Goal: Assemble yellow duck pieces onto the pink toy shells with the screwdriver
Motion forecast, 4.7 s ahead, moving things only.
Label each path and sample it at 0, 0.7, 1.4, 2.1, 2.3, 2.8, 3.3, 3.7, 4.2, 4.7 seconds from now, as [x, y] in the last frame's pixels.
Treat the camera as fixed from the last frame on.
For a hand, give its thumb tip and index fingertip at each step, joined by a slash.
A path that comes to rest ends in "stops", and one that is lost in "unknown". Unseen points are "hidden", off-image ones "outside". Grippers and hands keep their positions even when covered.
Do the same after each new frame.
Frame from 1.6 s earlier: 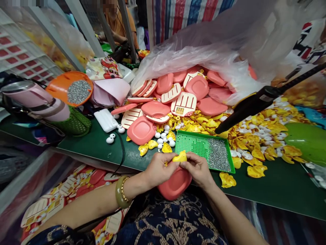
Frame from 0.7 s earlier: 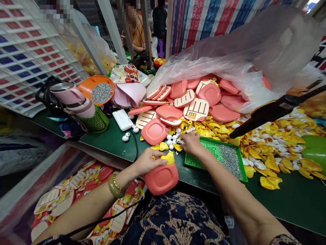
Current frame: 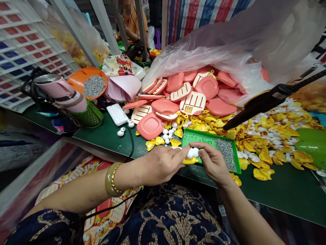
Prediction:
pink toy shell: [172, 168] [185, 173] [186, 169] [197, 170] [198, 169] [197, 171] [196, 173] stops
yellow duck piece: [190, 161] [193, 151] [187, 145] [200, 148] [199, 148] [198, 149] [198, 149] [197, 148] [198, 149] [199, 151]
white duck eyes piece: [193, 152] [196, 145] [190, 140] [199, 144] [199, 144] [197, 145] [196, 145] [194, 145] [194, 146] [196, 147]
black electric screwdriver: [259, 105] [259, 105] [258, 124] [258, 140] [255, 140] [254, 140] [259, 143] [242, 137] [245, 141] [247, 144]
left hand: [184, 164]/[196, 148] [197, 159]/[200, 151] [191, 148]/[190, 146] [202, 151]/[198, 152] [202, 151]/[199, 151] [200, 151]/[195, 151] [201, 152]/[189, 150] [201, 152]/[192, 152] [200, 152]/[191, 153] [199, 153]/[194, 153]
right hand: [198, 150]/[189, 147] [197, 154]/[197, 137] unknown

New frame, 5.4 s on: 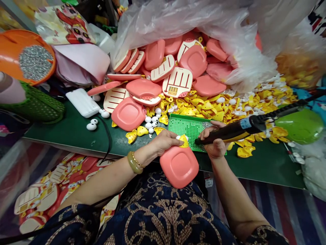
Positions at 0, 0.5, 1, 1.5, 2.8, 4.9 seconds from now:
black electric screwdriver: [232, 130] [244, 136] [227, 133] [233, 126] [251, 71] [251, 71]
pink toy shell: hidden hidden hidden hidden [276, 92] [168, 170]
right hand: [218, 140]/[214, 126] [244, 152]/[224, 120] [226, 153]/[209, 120] [219, 147]/[201, 117] [281, 89]/[290, 85] [192, 139]/[187, 138]

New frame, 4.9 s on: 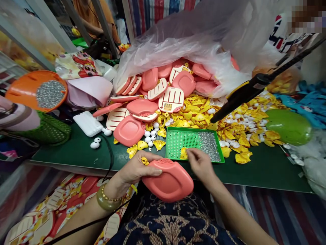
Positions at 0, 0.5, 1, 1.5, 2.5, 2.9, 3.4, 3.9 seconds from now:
pink toy shell: [168, 180] [172, 184] [182, 187] [180, 188] [170, 196] [146, 186] [146, 183] [159, 180]
yellow duck piece: [184, 153] [192, 145] [183, 157] [185, 162] [172, 165] [145, 157] [143, 157] hidden
left hand: [164, 174]/[170, 165] [175, 174]/[176, 167] [183, 176]/[178, 168] [184, 175]/[174, 169] [171, 180]/[176, 166] [144, 170]/[151, 163] [144, 166]/[149, 161] [164, 165]/[166, 161]
right hand: [189, 149]/[185, 148] [191, 149]/[191, 147] [190, 162]/[187, 157] [194, 166]/[191, 164] [180, 177]/[178, 164] [168, 140]/[164, 139] [161, 133]/[161, 134] [166, 155]/[161, 143]

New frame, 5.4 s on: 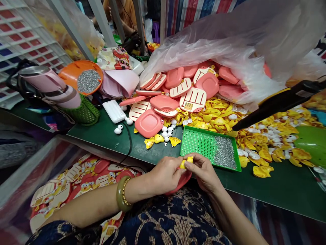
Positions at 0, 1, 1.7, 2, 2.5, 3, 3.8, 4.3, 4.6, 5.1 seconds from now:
black electric screwdriver: [275, 104] [275, 104] [275, 104] [275, 104] [275, 104] [275, 104] [272, 120] [269, 131] [250, 135] [243, 134]
pink toy shell: [181, 181] [164, 174] [153, 156] [161, 155] [166, 161] [166, 163] [167, 166] [193, 171] stops
yellow duck piece: [186, 162] [169, 152] [167, 162] [182, 167] [189, 174] [188, 179] [169, 142] [194, 147] stops
white duck eyes piece: hidden hidden [180, 130] [188, 158] [192, 168] [188, 174] [168, 137] [194, 143] stops
left hand: [185, 168]/[189, 172] [172, 158]/[172, 161] [164, 169]/[168, 157] [174, 170]/[183, 157] [179, 177]/[192, 163] [182, 182]/[195, 165] [171, 147]/[172, 143] [198, 151]/[195, 150] [199, 151]/[196, 150] [201, 150]/[197, 149]
right hand: [184, 164]/[184, 161] [171, 156]/[170, 156] [179, 131]/[176, 126] [192, 163]/[190, 155] [195, 171]/[190, 165] [196, 179]/[187, 171] unknown

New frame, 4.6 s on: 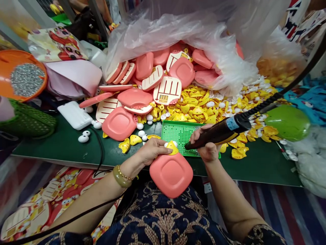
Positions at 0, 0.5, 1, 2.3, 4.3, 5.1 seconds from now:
black electric screwdriver: [219, 132] [211, 130] [226, 132] [193, 140] hidden [224, 134]
yellow duck piece: [172, 148] [172, 147] [172, 147] [171, 145] [170, 149] [160, 146]
white duck eyes piece: [171, 144] [171, 142] [170, 143] [167, 144] [168, 145] [161, 142]
left hand: [175, 152]/[173, 150] [177, 150]/[175, 149] [174, 149]/[169, 151] [176, 149]/[171, 152] [174, 151]/[165, 154] [162, 146]/[156, 148]
right hand: [207, 145]/[203, 129] [204, 143]/[200, 129] [231, 153]/[213, 127] [198, 157]/[187, 127] unknown

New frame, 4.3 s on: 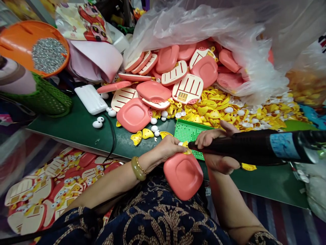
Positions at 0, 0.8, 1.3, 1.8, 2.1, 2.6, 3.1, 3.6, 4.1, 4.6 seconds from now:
black electric screwdriver: hidden [279, 137] [267, 111] stops
pink toy shell: [183, 175] [178, 171] [104, 179] [104, 179] hidden hidden hidden hidden hidden hidden
yellow duck piece: [185, 148] [178, 144] hidden hidden hidden hidden hidden hidden hidden hidden
pink toy shell with cream slotted face: [188, 89] [188, 89] [182, 90] [195, 100] [172, 141] [129, 166] [143, 162] [147, 165] [149, 168] [147, 181]
yellow duck piece: hidden hidden hidden hidden hidden hidden hidden hidden [180, 141] [179, 149]
left hand: [190, 150]/[179, 152] [180, 144]/[173, 144] unknown

